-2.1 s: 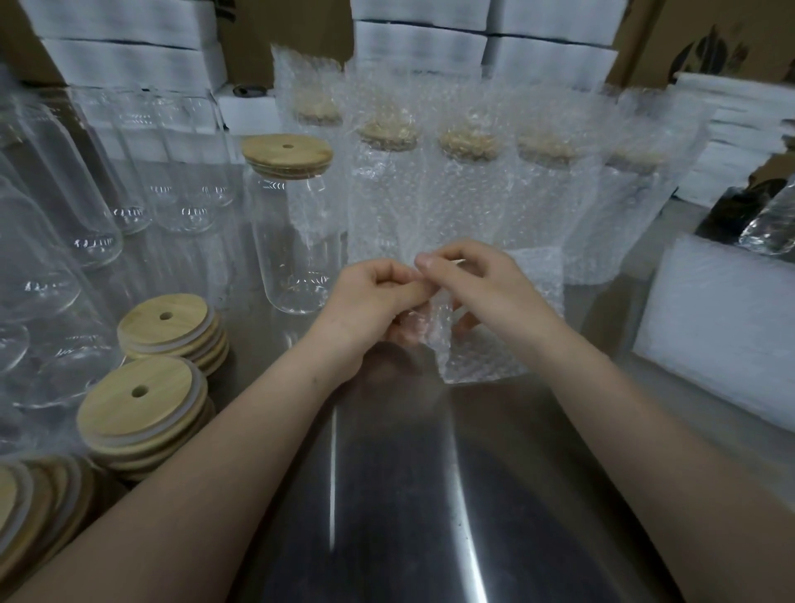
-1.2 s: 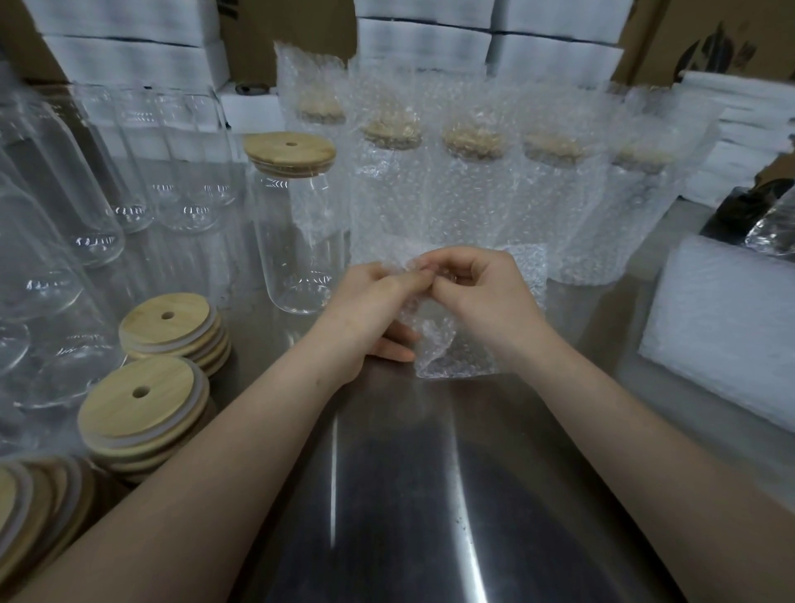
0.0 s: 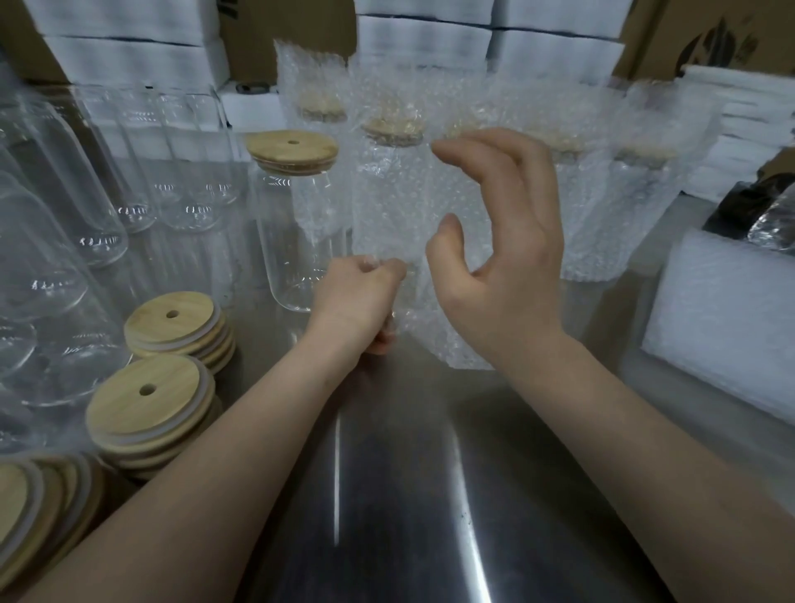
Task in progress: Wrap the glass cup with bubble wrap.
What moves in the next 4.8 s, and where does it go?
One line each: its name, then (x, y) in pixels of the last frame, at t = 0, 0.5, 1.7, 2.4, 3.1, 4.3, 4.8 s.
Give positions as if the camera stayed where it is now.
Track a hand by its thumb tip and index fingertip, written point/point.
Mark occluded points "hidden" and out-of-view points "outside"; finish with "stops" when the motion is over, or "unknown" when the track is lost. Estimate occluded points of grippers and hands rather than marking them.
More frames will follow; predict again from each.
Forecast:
bubble wrap pouch: (435, 311) (488, 299) (462, 317) (465, 313) (474, 312) (460, 305) (444, 314)
glass cup with wooden lid: (301, 223) (295, 221) (440, 194) (454, 191) (448, 199) (461, 182) (458, 199)
left hand: (401, 266)/(398, 281) (383, 277)/(401, 272) (390, 253)/(375, 267) (391, 251)/(372, 252) (410, 253)/(384, 235) (388, 261)/(378, 244) (378, 266)/(373, 234)
right hand: (454, 218)/(447, 148) (258, 225)/(303, 129) (452, 144)/(463, 109) (469, 131)/(480, 114) (465, 129)/(456, 134) (460, 142)/(510, 93) (448, 150)/(507, 97)

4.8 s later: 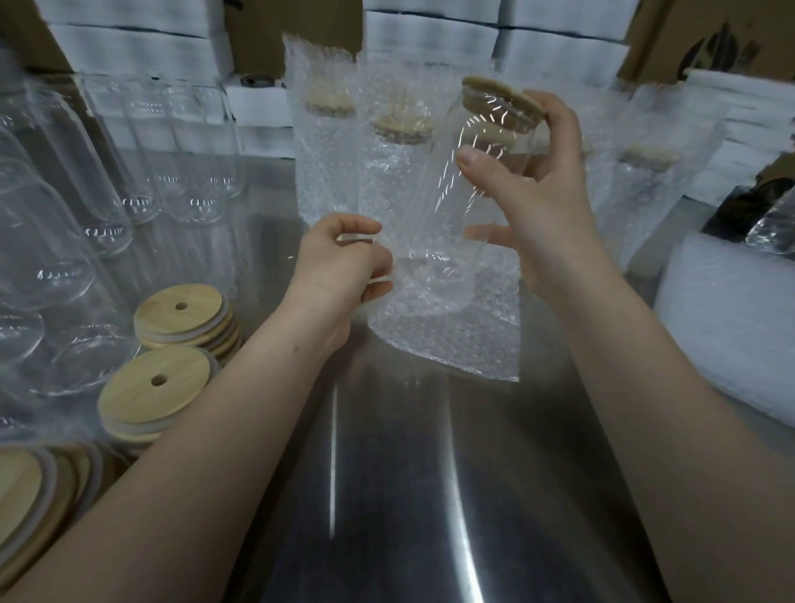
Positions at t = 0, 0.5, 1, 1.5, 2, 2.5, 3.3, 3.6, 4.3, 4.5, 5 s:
bubble wrap pouch: (450, 311) (449, 306) (440, 300) (435, 315) (428, 302) (421, 272) (418, 259) (421, 248) (426, 232) (422, 228) (415, 226)
glass cup with wooden lid: (466, 196) (464, 186) (477, 176) (494, 157) (464, 168) (446, 192) (429, 222) (422, 245) stops
left hand: (384, 261)/(380, 230) (374, 270)/(378, 247) (393, 208)/(390, 237) (442, 265)/(403, 187) (459, 236)/(408, 174) (477, 269)/(381, 152) (445, 247)/(412, 217) (442, 245)/(409, 207) (437, 227)/(407, 189) (410, 194)/(397, 172) (388, 172)/(384, 159)
right hand: (459, 148)/(517, 97) (454, 156)/(517, 98) (477, 135)/(544, 104) (495, 118)/(568, 86) (459, 132)/(522, 92) (432, 160)/(490, 107) (410, 186)/(464, 124) (422, 175)/(447, 167) (524, 122)/(494, 106) (560, 111)/(541, 78) (475, 161)/(456, 125)

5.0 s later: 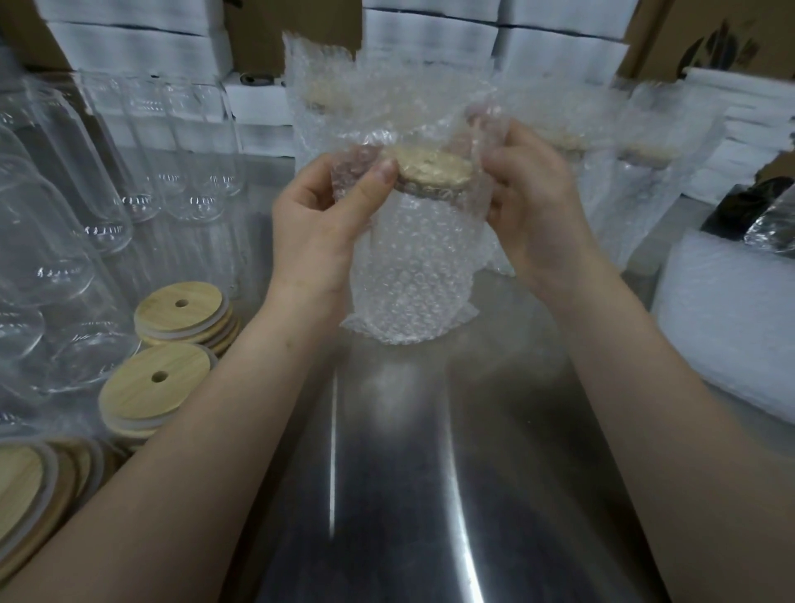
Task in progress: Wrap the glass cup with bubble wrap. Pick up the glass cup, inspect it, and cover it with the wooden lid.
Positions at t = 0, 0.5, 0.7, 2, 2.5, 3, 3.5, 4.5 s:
bubble wrap pouch: (415, 224) (417, 225) (417, 226) (414, 232) (330, 190) (317, 166) stops
glass cup with wooden lid: (416, 245) (419, 247) (419, 247) (402, 221) (310, 167) (309, 152) (316, 157) (317, 150)
left hand: (388, 169)/(383, 156) (376, 151)/(367, 146) (372, 162)/(360, 155) (439, 197)/(387, 181) (357, 174)/(310, 148) unknown
right hand: (474, 158)/(455, 123) (473, 150)/(467, 137) (484, 156)/(481, 129) (389, 165)/(407, 183) (297, 172)/(326, 143) (292, 131)/(334, 121) (336, 174)/(350, 137) (347, 265)/(325, 263)

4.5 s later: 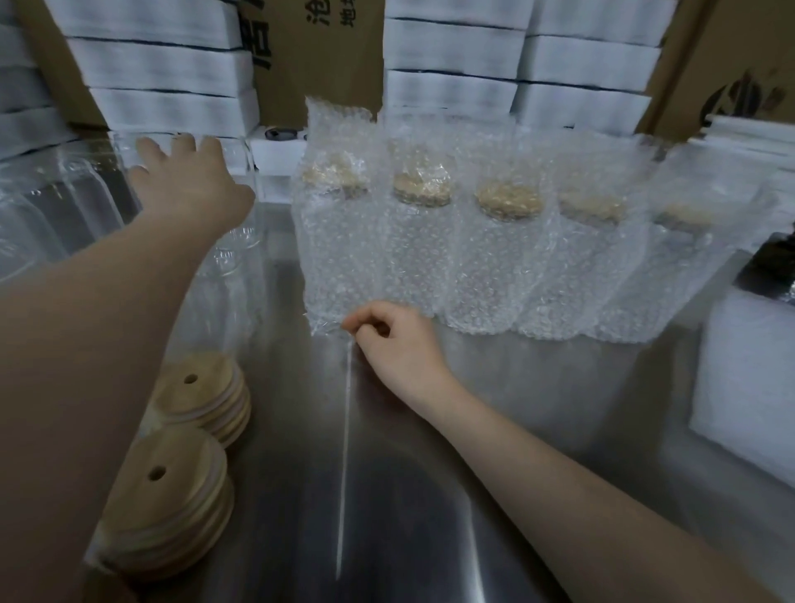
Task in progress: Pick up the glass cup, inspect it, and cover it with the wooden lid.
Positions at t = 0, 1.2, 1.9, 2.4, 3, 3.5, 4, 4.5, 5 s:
clear lidless glass cup: (214, 211) (266, 176) (436, 330) (452, 315) (435, 319) (449, 313) (438, 311) (463, 325) (453, 320)
left hand: (232, 187)/(204, 152) (312, 51)/(318, 26) (435, 244)/(459, 209) (434, 307)/(407, 277) (443, 310)/(428, 296) (425, 305)/(407, 269) (464, 329)/(406, 271) (463, 342)/(450, 288) (472, 316)/(430, 273)
right hand: (364, 328)/(342, 326) (430, 330)/(414, 308) (453, 334)/(401, 291) (461, 308)/(433, 289) (443, 312)/(417, 292) (441, 297)/(448, 262) (478, 261)/(455, 241) (507, 259)/(432, 278) (504, 254)/(454, 264)

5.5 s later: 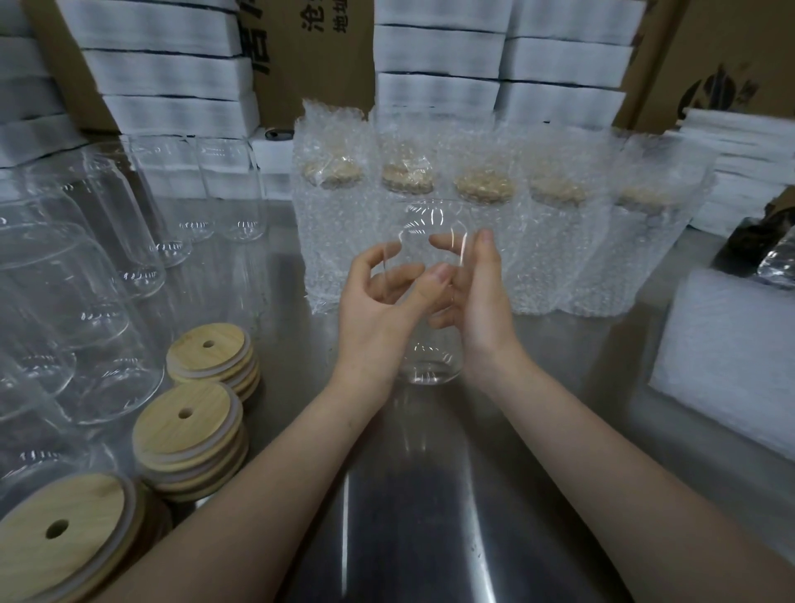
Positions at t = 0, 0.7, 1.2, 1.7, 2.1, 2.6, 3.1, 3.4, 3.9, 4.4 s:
left hand: (452, 273)/(406, 246) (408, 249)/(398, 235) (417, 268)/(413, 241) (426, 267)/(425, 241) (453, 272)/(422, 247) (466, 301)/(437, 265) (428, 267)/(424, 263) (424, 257)/(418, 236) (435, 264)/(427, 265) (398, 246)/(449, 274)
right hand: (480, 232)/(427, 243) (461, 246)/(430, 272) (480, 240)/(435, 251) (488, 239)/(443, 251) (481, 233)/(444, 239) (492, 232)/(440, 243) (463, 245)/(426, 261) (493, 228)/(437, 246) (480, 225)/(436, 234) (477, 232)/(441, 249)

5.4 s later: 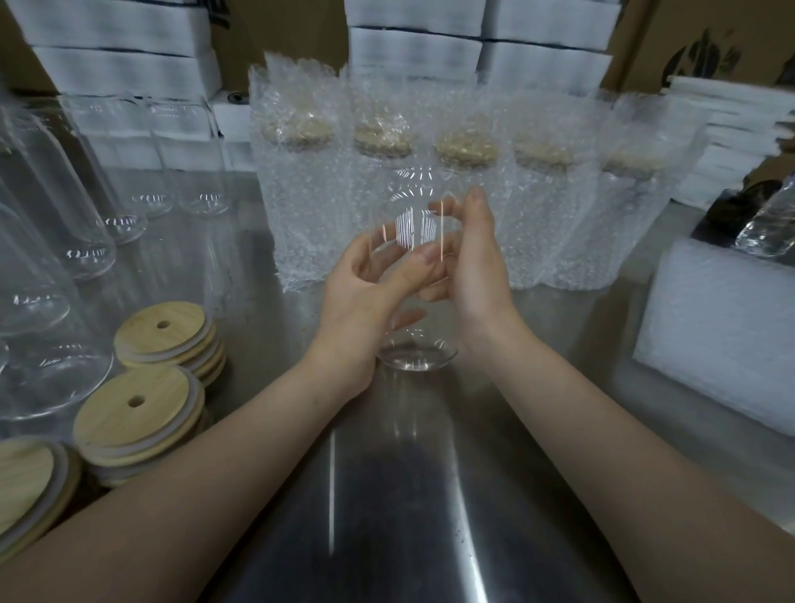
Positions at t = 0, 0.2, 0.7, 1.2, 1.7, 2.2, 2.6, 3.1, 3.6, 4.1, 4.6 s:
clear lidless glass cup: (417, 266) (420, 266) (425, 270) (432, 267) (418, 244) (402, 253) (392, 259) (378, 248) (385, 234) (404, 255) (397, 268)
left hand: (433, 254)/(411, 230) (419, 248)/(422, 235) (407, 225)/(414, 231) (476, 309)/(412, 219) (450, 301)/(387, 203) (427, 297)/(390, 203) (405, 297)/(390, 210) (393, 295)/(364, 200) (410, 283)/(351, 192) (419, 303)/(389, 205) (393, 307)/(393, 216)
right hand: (471, 190)/(420, 212) (475, 192)/(420, 217) (458, 213)/(421, 233) (486, 183)/(436, 179) (479, 186)/(424, 173) (457, 201)/(429, 197) (447, 197)/(431, 207) (414, 234)/(418, 195) (441, 219)/(415, 187) (463, 200)/(454, 218) (444, 213)/(442, 216)

